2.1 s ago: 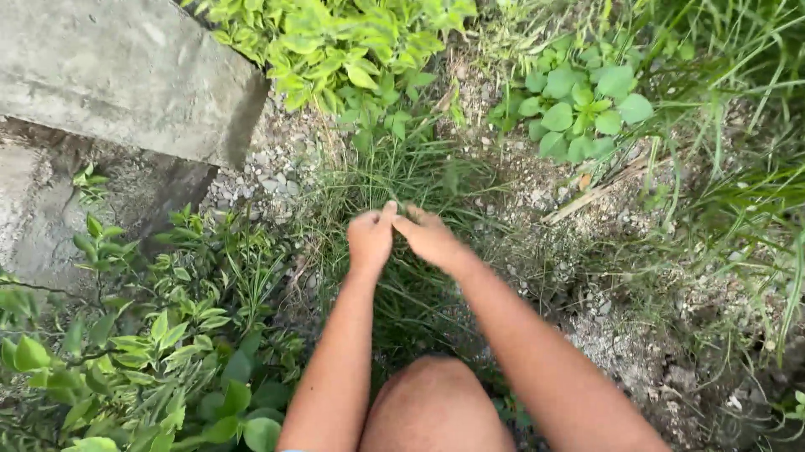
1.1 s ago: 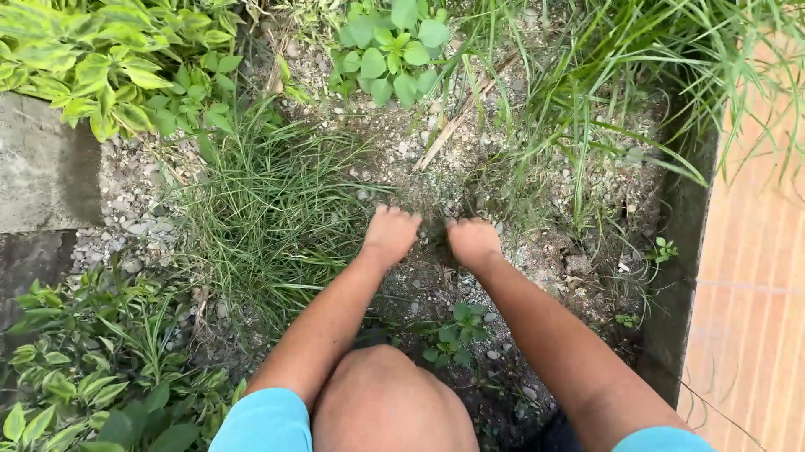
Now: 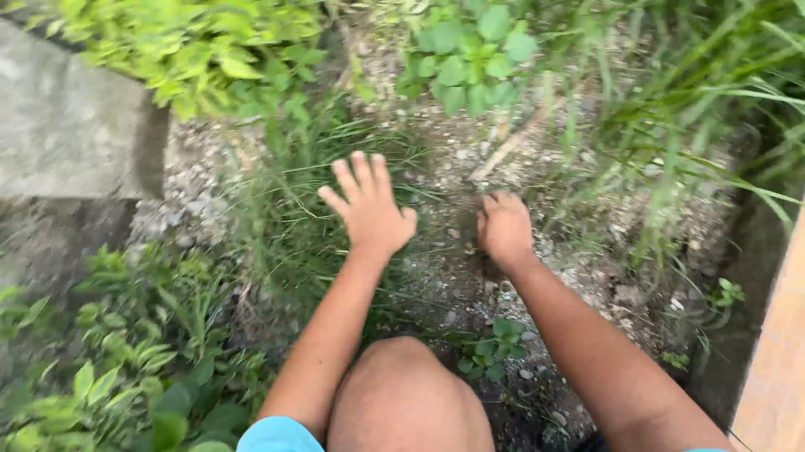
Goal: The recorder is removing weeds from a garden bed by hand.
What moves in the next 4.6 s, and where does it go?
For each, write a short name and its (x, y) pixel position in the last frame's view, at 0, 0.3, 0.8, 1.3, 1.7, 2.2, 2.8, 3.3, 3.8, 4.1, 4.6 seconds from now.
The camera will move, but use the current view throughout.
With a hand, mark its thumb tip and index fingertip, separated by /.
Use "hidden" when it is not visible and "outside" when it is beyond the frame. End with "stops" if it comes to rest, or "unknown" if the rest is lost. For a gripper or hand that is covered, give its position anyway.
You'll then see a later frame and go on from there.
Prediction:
handful of thin grass: hidden (587, 236) (579, 225) (561, 226) (569, 222) (581, 218) (599, 219) (585, 215) (581, 211) (577, 218) (578, 211)
left hand: (407, 211)/(372, 155) (501, 221)/(509, 175) (576, 219)/(566, 205) (547, 228)/(558, 215) (565, 219)/(556, 221) (582, 219)/(573, 214) (594, 224)/(595, 219) (565, 216)/(567, 215) (575, 215)/(570, 215) (573, 212)/(564, 222) (572, 206)/(569, 212)
right hand: (481, 215)/(485, 201) (563, 240)/(599, 213) (582, 243)/(578, 247) (570, 230)/(569, 237) (577, 229)/(578, 231) (599, 227)/(605, 229) (603, 238)/(611, 234) (599, 239)/(611, 219) (596, 223)/(594, 220) (588, 226)/(585, 224) (581, 218)/(578, 212)

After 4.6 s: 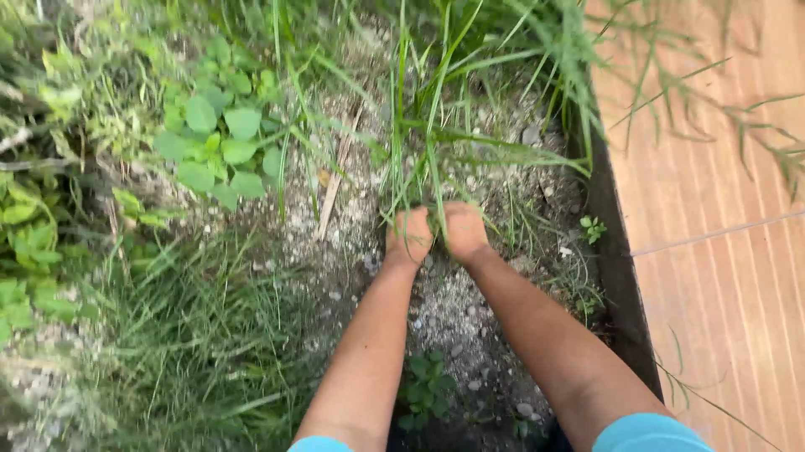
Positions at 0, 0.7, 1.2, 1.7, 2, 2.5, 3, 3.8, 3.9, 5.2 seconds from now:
handful of thin grass: (430, 216) (431, 219) (430, 219) (442, 227) (429, 221) (431, 224) (309, 268) hidden hidden hidden
left hand: (422, 214)/(426, 218) (427, 219)/(428, 221) (435, 224)/(428, 223) (441, 234)/(439, 217) (428, 223)/(430, 213) (428, 226)/(427, 225) (309, 264)/(309, 259) (140, 357)/(142, 362) (167, 336)/(163, 335) (467, 248)/(461, 256)
right hand: (437, 221)/(432, 217) (441, 229)/(439, 221) (442, 225)/(440, 216) (462, 233)/(461, 228) (442, 230)/(436, 194) (437, 232)/(441, 222) (309, 278)/(305, 275) (191, 331)/(201, 321) (207, 327)/(194, 308) (508, 240)/(512, 248)

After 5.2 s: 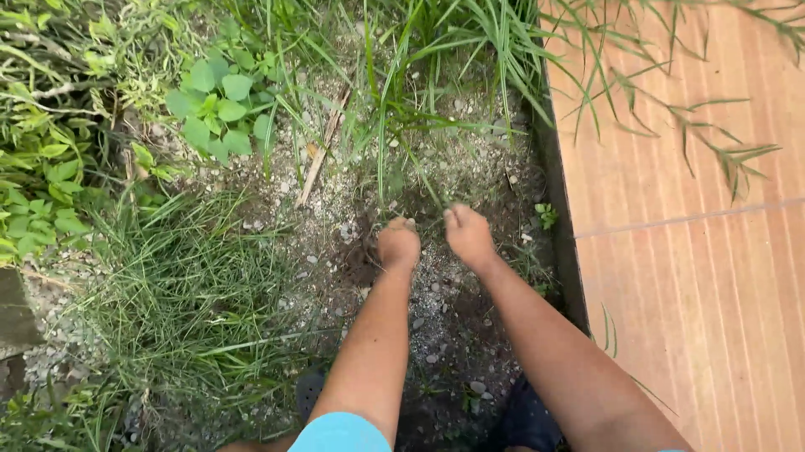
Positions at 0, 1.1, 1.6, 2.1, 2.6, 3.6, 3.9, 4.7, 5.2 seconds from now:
small bunch of grass and roots: hidden hidden hidden hidden hidden hidden hidden (392, 186) (369, 204)
left hand: (412, 220)/(409, 229) (392, 230)/(392, 239) (390, 214)/(391, 216) (386, 211)/(387, 216) (380, 199)/(386, 212) (145, 205)/(147, 205) (283, 209)/(292, 200) (329, 231)/(333, 233) (338, 192)/(345, 193)
right hand: (443, 212)/(449, 221) (409, 216)/(414, 224) (410, 211)/(420, 218) (410, 209)/(415, 216) (411, 212)/(420, 219) (198, 244)/(211, 238) (330, 212)/(335, 175) (393, 190)/(398, 189) (371, 211)/(382, 199)

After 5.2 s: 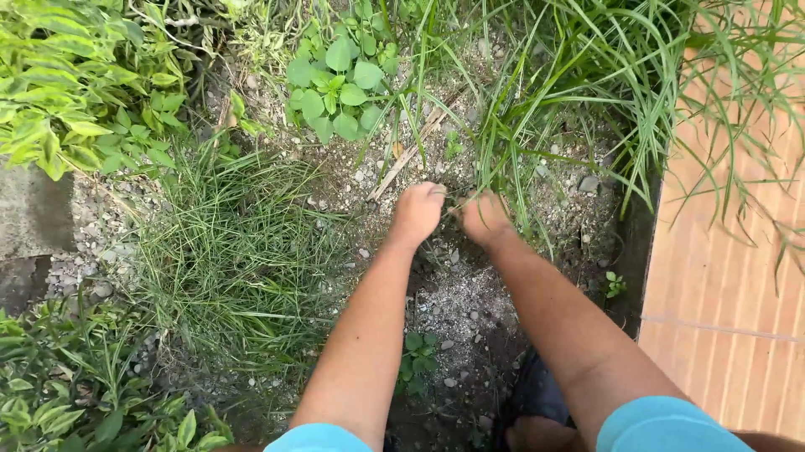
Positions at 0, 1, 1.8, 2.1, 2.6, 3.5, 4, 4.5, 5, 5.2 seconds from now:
small bunch of grass and roots: (455, 207) (473, 212) (475, 216) (476, 218) (476, 215) (418, 171) (198, 259) hidden hidden hidden
left hand: (439, 188)/(441, 190) (464, 192)/(465, 190) (466, 211)/(465, 215) (468, 218)/(463, 216) (469, 218)/(469, 220) (414, 170)/(410, 164) (204, 250)/(202, 250) (341, 192)/(273, 188) (483, 193)/(475, 191) (531, 217)/(530, 195)
right hand: (451, 214)/(462, 206) (476, 220)/(480, 220) (480, 221)/(486, 225) (481, 224)/(486, 226) (480, 221)/(480, 217) (414, 171)/(416, 173) (249, 232)/(256, 207) (398, 195)/(403, 156) (543, 178)/(537, 143) (572, 205)/(562, 161)

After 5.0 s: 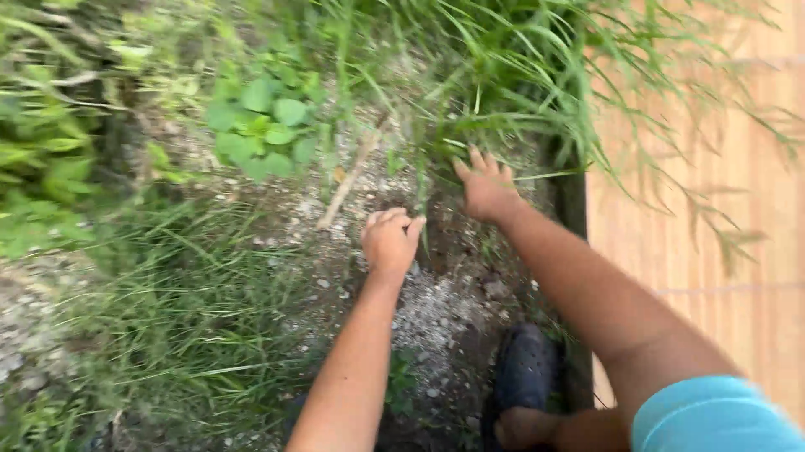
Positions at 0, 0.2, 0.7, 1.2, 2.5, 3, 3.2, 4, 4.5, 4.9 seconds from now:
long-bladed grass clump with roots: (447, 138) (447, 138) (447, 138) (447, 138) (447, 138) (447, 138) (449, 173) (459, 167) (426, 182) (407, 184)
left hand: (421, 221)/(414, 220) (472, 233)/(467, 213) (540, 255)/(548, 230) (509, 218)/(509, 188) (263, 280)/(260, 276) (411, 209)/(397, 191) (402, 212)/(394, 197) (439, 171)/(439, 156) (435, 182)/(425, 185) (430, 172)/(432, 165)
right hand: (475, 194)/(463, 160) (505, 217)/(487, 178) (566, 278)/(574, 271) (564, 261)/(571, 257) (292, 266)/(278, 221) (448, 206)/(462, 160) (455, 193)/(464, 180) (475, 169)/(483, 161) (467, 144)/(462, 140) (450, 162)/(450, 158)

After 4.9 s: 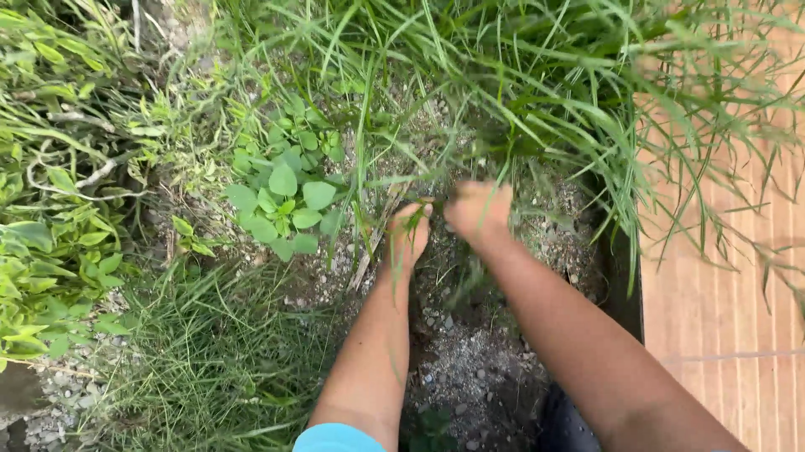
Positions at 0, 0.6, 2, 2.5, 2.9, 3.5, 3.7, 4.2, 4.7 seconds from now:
long-bladed grass clump with roots: (409, 216) (422, 250) (233, 343) (197, 361) stops
long-bladed grass clump: hidden hidden hidden hidden (474, 296) (469, 268) (472, 277) (470, 276) (459, 273)
left hand: (430, 209)/(434, 200) (434, 243)/(443, 239) (193, 350)/(203, 345) (314, 303)/(304, 272) (429, 257)/(440, 239) (445, 227)/(452, 227) (444, 235)/(448, 234) (449, 235)/(448, 234) (448, 225)/(448, 234)
right hand: (451, 200)/(452, 193) (442, 203)/(448, 193) (238, 349)/(229, 327) (321, 275)/(320, 262) (454, 225)/(462, 198) (458, 219)/(462, 224) (456, 226)/(462, 229) (448, 227)/(442, 228) (457, 218)/(457, 225)

